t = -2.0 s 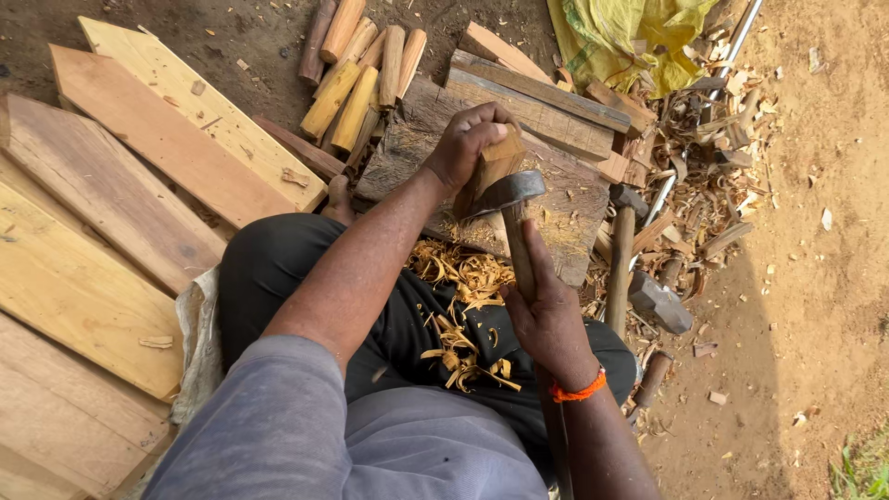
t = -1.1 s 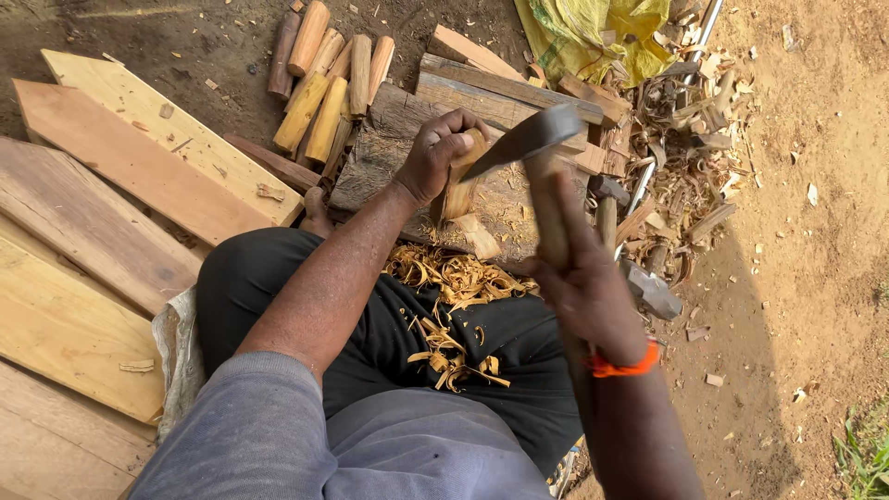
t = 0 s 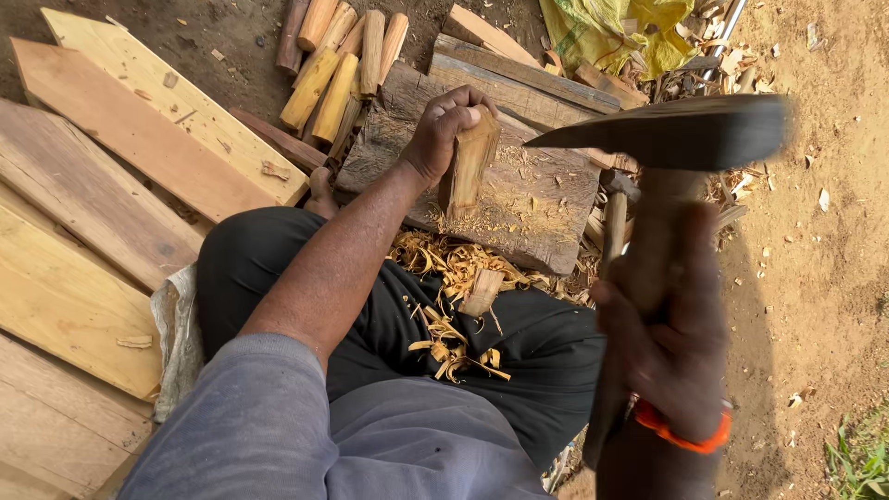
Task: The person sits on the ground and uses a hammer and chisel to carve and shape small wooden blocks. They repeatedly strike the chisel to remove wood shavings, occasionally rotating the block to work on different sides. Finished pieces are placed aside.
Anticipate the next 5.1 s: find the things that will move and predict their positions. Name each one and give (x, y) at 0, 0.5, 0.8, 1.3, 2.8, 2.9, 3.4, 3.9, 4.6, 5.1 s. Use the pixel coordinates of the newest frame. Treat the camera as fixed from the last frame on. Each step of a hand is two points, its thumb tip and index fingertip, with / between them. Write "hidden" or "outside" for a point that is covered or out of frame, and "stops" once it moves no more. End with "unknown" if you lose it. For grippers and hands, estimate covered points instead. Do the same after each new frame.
adze with wooden handle: (658, 229) (597, 232) (546, 234) (646, 249) (579, 299) stops
small squared wooden block: (468, 164) (467, 164) (467, 167) (464, 166) (472, 157) (474, 156) (460, 145) (483, 164) (518, 193) (518, 193)
bunch of curly wood shavings: (451, 265) (451, 265) (451, 265) (451, 265) (451, 265) (451, 265) (451, 265) (451, 265) (535, 310) (521, 313)
broad curled wood strip: hidden (435, 274) (435, 274) (435, 274) (436, 269) (438, 266) (808, 151) hidden hidden hidden
left hand: (472, 121)/(489, 119) (472, 127)/(490, 124) (476, 127)/(494, 125) (472, 127)/(490, 125) (504, 110)/(474, 100) (503, 108)/(473, 100) (495, 77)/(461, 59) unknown
right hand: (597, 299)/(691, 225) (567, 303)/(622, 226) (524, 292)/(551, 203) (564, 293)/(636, 209) (435, 296)/(455, 250) (443, 294)/(454, 253) (728, 202)/(831, 154) (502, 289)/(526, 277) (493, 281)/(500, 255) (490, 291)/(491, 252)

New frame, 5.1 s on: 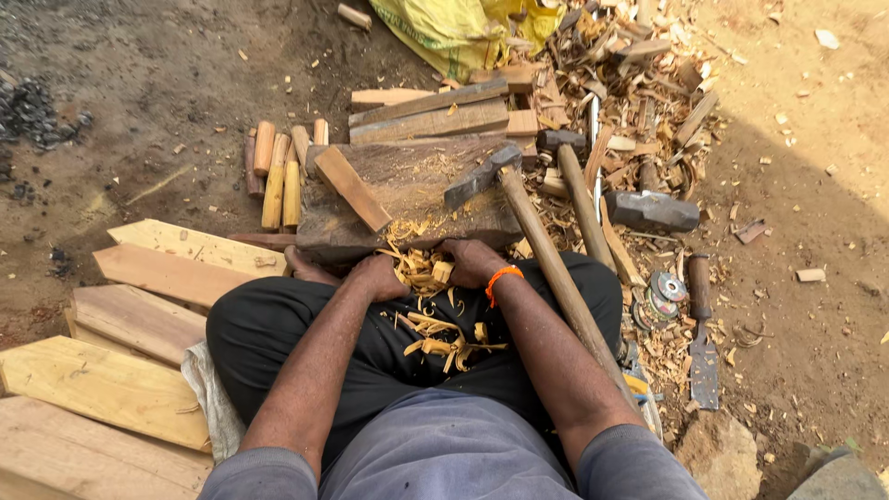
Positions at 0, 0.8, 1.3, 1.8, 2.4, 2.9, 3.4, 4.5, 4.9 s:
adze with wooden handle: (546, 254) (546, 254) (546, 254) (546, 254) (546, 254) (546, 254) (546, 254) (533, 228) (530, 240)
bunch of curly wood shavings: (422, 271) (581, 59) stops
small bunch of wood shavings: (443, 342) (443, 342) (443, 342) (443, 342) (443, 342) (443, 342) (443, 342) (456, 336) (481, 244)
left hand: (408, 294)/(391, 273) (529, 144)/(504, 41) (414, 289)/(378, 263) (424, 285)/(399, 266) (426, 287)/(406, 265) (424, 279)/(412, 263) (502, 217)/(496, 157) (460, 345)/(465, 336) (480, 249)/(488, 238)
right hand: (451, 280)/(440, 251) (638, 104)/(727, 37) (442, 271)/(444, 267) (454, 267)/(464, 258) (438, 280)/(439, 255) (431, 281)/(425, 259) (568, 185)/(604, 130) (544, 318)/(550, 261) (546, 339)/(560, 275)

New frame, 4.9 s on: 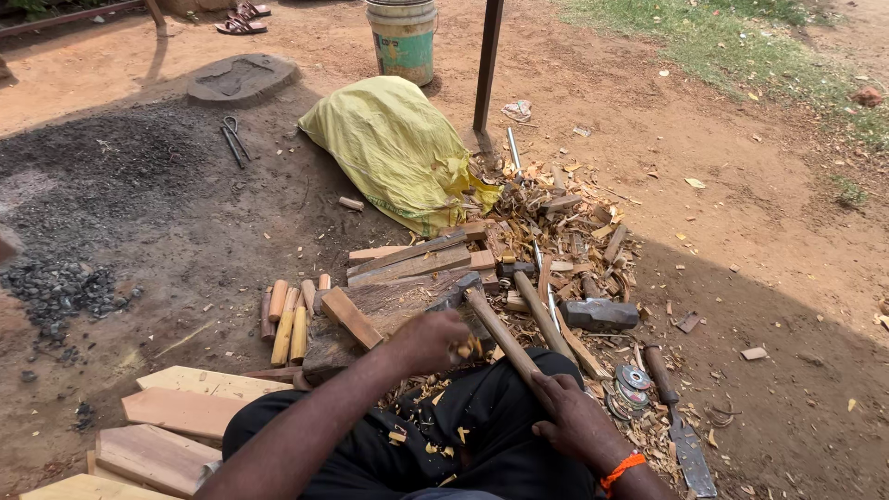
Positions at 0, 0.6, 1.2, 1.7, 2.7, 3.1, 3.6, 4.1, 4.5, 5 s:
adze with wooden handle: (510, 347) (506, 349) (491, 337) (487, 324) (474, 333) (469, 325) stops
small squared wooden block: (353, 318) (351, 318) (347, 336) (368, 325) (375, 326) (372, 322) (373, 322) (356, 299) (345, 300) (347, 298)
left hand: (463, 352)/(468, 341) (354, 274)/(336, 276) (363, 314)/(322, 294) (369, 339)/(371, 311) (369, 352)/(370, 324) (369, 351)/(368, 322) (369, 344)/(363, 315) (371, 316)/(352, 297) (348, 290)/(341, 284) (361, 309)/(346, 289)
right hand: (536, 433)/(536, 370) (537, 443)/(528, 377) (506, 380)/(498, 330) (509, 379)/(493, 321) (497, 395)/(478, 341) (491, 387)/(475, 336) (480, 389)/(469, 333) stops

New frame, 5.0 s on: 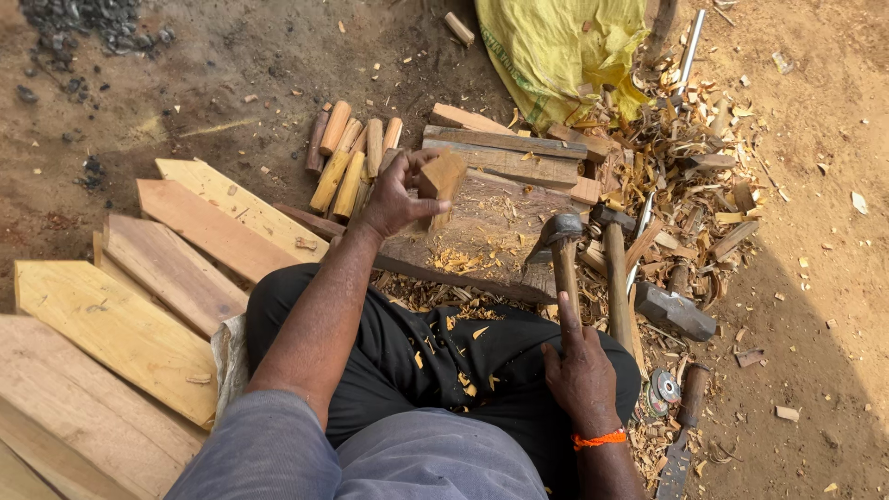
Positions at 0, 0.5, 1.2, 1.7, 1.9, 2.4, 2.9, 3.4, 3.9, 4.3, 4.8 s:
small squared wooden block: (439, 186) (455, 238) (487, 246) (489, 216) (506, 198) (429, 241) (460, 236) (451, 231) (446, 232) (477, 232) (464, 243)
left hand: (449, 206)/(433, 165) (445, 259)/(456, 212) (477, 272)/(491, 217) (490, 243)/(485, 194) (520, 224)/(501, 183) (430, 271)/(417, 219) (452, 268)/(450, 226) (445, 256)/(452, 202) (419, 261)/(425, 213) (473, 256)/(492, 206) (466, 258)/(471, 215)

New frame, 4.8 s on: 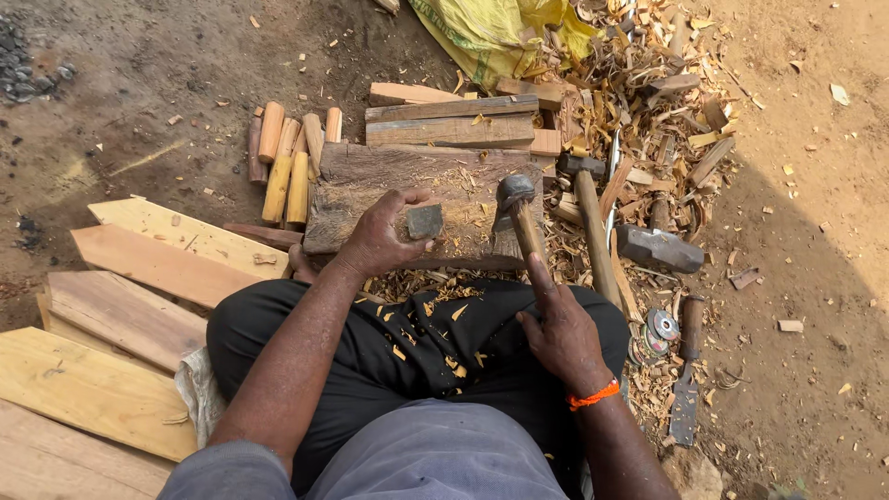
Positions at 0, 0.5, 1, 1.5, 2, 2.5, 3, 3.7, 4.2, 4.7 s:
adze with wooden handle: (529, 237) (523, 229) (531, 229) (514, 233) (551, 197) (622, 140) (447, 210) (449, 210) (428, 229) (421, 206)
small squared wooden block: (422, 222) (406, 219) (403, 247) (392, 215) (404, 212) (399, 214) (396, 209) (406, 217) (402, 212) (393, 200)
left hand: (427, 239)/(423, 191) (391, 239)/(384, 184) (405, 209)/(397, 219) (397, 170)/(405, 188) (402, 170)/(415, 177) (396, 167)/(407, 176) (392, 161)/(411, 164) (395, 164)/(412, 171) (394, 160)/(409, 166) (373, 147)/(390, 148)
right hand: (523, 316)/(539, 250) (521, 315)/(537, 249) (523, 312)/(540, 246) (516, 295)/(520, 226) (487, 299)/(539, 187) (535, 275)/(646, 149) (453, 272)/(460, 188) (458, 265)/(455, 178) (447, 271)/(437, 181) (430, 259)/(422, 182)

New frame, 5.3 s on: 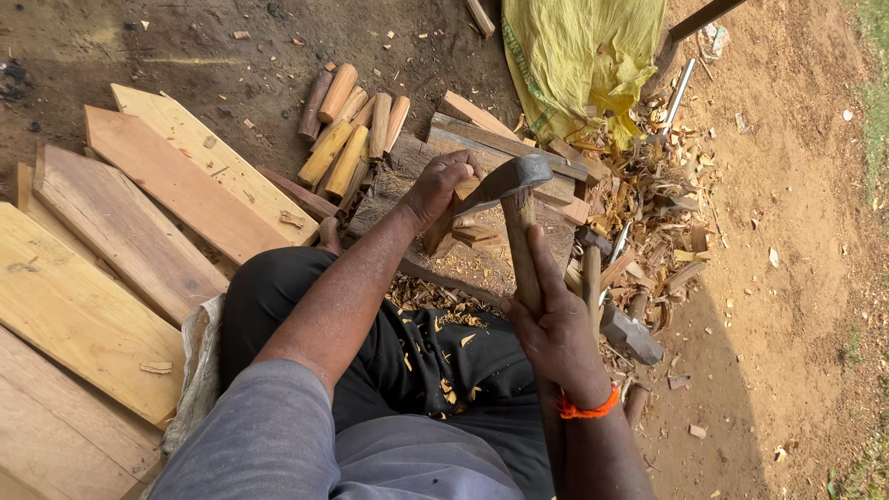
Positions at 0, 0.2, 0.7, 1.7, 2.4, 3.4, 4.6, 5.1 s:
adze with wooden handle: (524, 250) (636, 238) (638, 232) (614, 237) (519, 243) (516, 243) (496, 279) (570, 310)
small squared wooden block: (449, 212) (455, 212) (451, 211) (451, 216) (449, 214) (457, 207) (443, 198) (451, 182)
left hand: (469, 175)/(478, 183) (468, 173)/(476, 182) (463, 172)/(473, 180) (465, 171)/(474, 181) (455, 148)/(467, 158) (459, 151)/(470, 164) (433, 147)/(448, 163) (454, 122)/(469, 136)
right hand: (536, 309)/(587, 232) (581, 318)/(669, 241) (582, 322)/(662, 247) (585, 317)/(642, 252) (507, 281)/(539, 206) (500, 295)/(523, 221) (491, 334)/(514, 267) (550, 313)/(568, 277)

